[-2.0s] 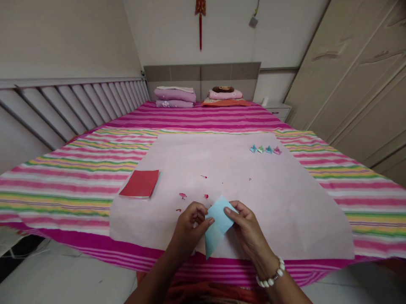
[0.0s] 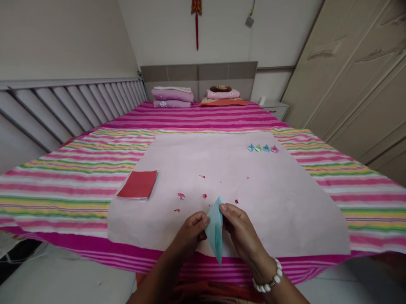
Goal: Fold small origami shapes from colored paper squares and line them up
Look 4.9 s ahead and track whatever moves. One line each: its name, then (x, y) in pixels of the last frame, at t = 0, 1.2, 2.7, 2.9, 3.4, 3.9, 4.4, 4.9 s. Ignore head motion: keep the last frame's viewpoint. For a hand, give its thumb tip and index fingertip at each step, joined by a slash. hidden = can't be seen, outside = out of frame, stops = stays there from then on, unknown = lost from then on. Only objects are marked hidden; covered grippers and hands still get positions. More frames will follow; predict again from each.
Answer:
light blue origami paper: (215, 226) (213, 225) (212, 216) (211, 216) (209, 218) stops
left hand: (209, 217)/(204, 229) (208, 214)/(203, 228) (215, 219)/(211, 204) (212, 221)/(210, 202) (207, 218)/(208, 201) (207, 218)/(212, 206) (203, 219)/(210, 206) (206, 219)/(208, 205)
right hand: (220, 204)/(220, 219) (215, 215)/(215, 222) (216, 218)/(208, 214) (215, 218)/(206, 215) (217, 221)/(206, 213) (219, 221)/(209, 210) (220, 221)/(209, 213) (220, 222)/(211, 219)

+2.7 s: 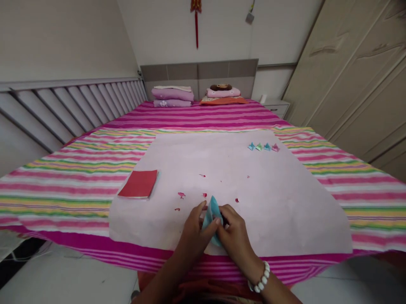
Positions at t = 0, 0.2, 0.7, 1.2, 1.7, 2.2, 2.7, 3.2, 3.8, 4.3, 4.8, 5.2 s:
light blue origami paper: (213, 215) (211, 215) (209, 217) (210, 219) (210, 221) (210, 220) (214, 225) (216, 225) (213, 228) (218, 219) (214, 215) (215, 214)
left hand: (215, 218)/(211, 203) (212, 220)/(210, 202) (207, 217)/(208, 200) (207, 217)/(212, 205) (203, 218)/(210, 206) (206, 218)/(208, 204) (205, 220)/(210, 205) (212, 234)/(215, 208) (207, 212)/(201, 203) (211, 221)/(207, 208) (219, 228)/(217, 227) (212, 218)/(207, 215)
right hand: (216, 217)/(208, 213) (215, 217)/(206, 214) (217, 220)/(206, 212) (219, 221)/(209, 209) (220, 220)/(209, 212) (220, 221)/(211, 218) (222, 224)/(213, 214) (226, 221)/(215, 217) (224, 216)/(215, 204) (214, 218)/(217, 207) (216, 215)/(217, 202) (214, 220)/(218, 224)

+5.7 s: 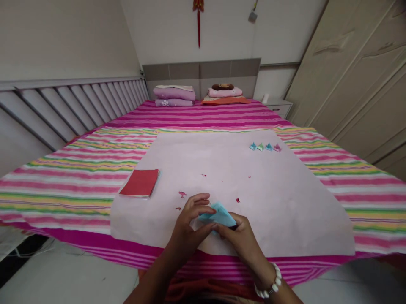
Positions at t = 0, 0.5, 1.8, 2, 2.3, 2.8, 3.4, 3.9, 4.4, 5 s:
light blue origami paper: (218, 216) (215, 218) (217, 218) (215, 215) (216, 218) (215, 209) (217, 223) (216, 219) (214, 221) (212, 228)
left hand: (214, 223)/(214, 212) (213, 221)/(217, 220) (212, 228)/(215, 218) (215, 218)/(206, 205) (210, 210)/(207, 224) (213, 213)/(212, 224) (216, 232)/(217, 239) (200, 207)/(213, 217) (214, 221)/(215, 226) (211, 220)/(212, 224)
right hand: (212, 223)/(214, 225) (211, 226)/(214, 230) (217, 220)/(217, 225) (215, 218)/(218, 226) (218, 220)/(219, 224) (230, 212)/(222, 218) (220, 224)/(223, 221) (219, 218)/(222, 219) (216, 220)/(221, 224) (222, 227)/(218, 222)

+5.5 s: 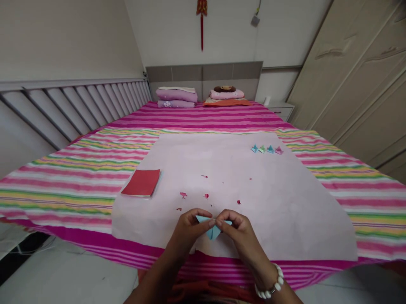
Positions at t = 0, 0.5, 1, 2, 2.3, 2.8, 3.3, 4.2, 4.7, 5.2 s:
light blue origami paper: (213, 227) (214, 219) (219, 227) (215, 216) (212, 220) (210, 218) (215, 220) (215, 228) (218, 224) (219, 214)
left hand: (215, 220)/(211, 218) (218, 221)/(215, 220) (215, 225)/(209, 233) (220, 225)/(218, 214) (214, 222)/(213, 208) (210, 220)/(214, 207) (208, 223)/(214, 206) (212, 216)/(215, 214) (214, 214)/(210, 209) (215, 219)/(209, 212)
right hand: (216, 219)/(218, 226) (219, 219)/(223, 228) (223, 216)/(223, 227) (217, 223)/(212, 222) (219, 224)/(210, 218) (221, 225)/(212, 214) (222, 223)/(215, 214) (226, 226)/(211, 219) (220, 215)/(220, 208) (223, 214)/(223, 200)

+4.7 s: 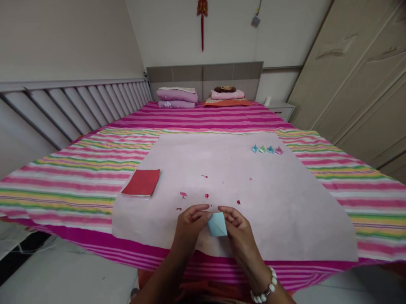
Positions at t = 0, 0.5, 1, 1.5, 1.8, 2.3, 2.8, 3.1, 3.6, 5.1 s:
light blue origami paper: (217, 224) (218, 213) (221, 221) (221, 226) (216, 216) (215, 221) (214, 221) (214, 220) (216, 214) (214, 227)
left hand: (213, 214)/(209, 208) (215, 219)/(209, 212) (222, 226)/(218, 222) (216, 218)/(214, 228) (210, 215)/(208, 207) (215, 222)/(215, 220) (214, 223)/(212, 224) (215, 222)/(210, 215) (215, 217)/(216, 220) (213, 222)/(215, 221)
right hand: (219, 215)/(220, 208) (223, 214)/(222, 200) (221, 212)/(224, 221) (221, 210)/(223, 223) (220, 218)/(221, 205) (218, 223)/(219, 219) (221, 227)/(219, 226) (215, 223)/(216, 209) (221, 216)/(224, 200) (218, 224)/(219, 221)

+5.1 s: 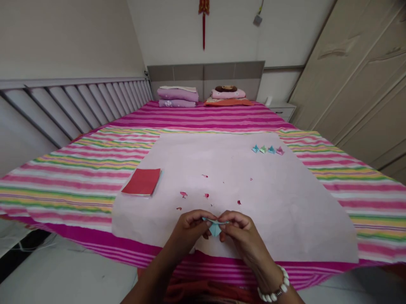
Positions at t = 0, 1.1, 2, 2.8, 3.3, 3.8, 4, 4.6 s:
light blue origami paper: (215, 227) (214, 219) (217, 226) (216, 224) (214, 224) (216, 221) (219, 221) (219, 223)
left hand: (214, 222)/(216, 221) (215, 221)/(216, 220) (214, 221)/(211, 220) (214, 225)/(216, 219) (213, 217)/(211, 210) (212, 216)/(208, 212) (216, 220)/(216, 217) (218, 224)/(215, 232)
right hand: (220, 225)/(220, 221) (219, 218)/(221, 222) (217, 222)/(215, 220) (221, 222)/(216, 221) (222, 228)/(211, 224) (214, 222)/(215, 225) (217, 221)/(217, 223) (222, 221)/(227, 227)

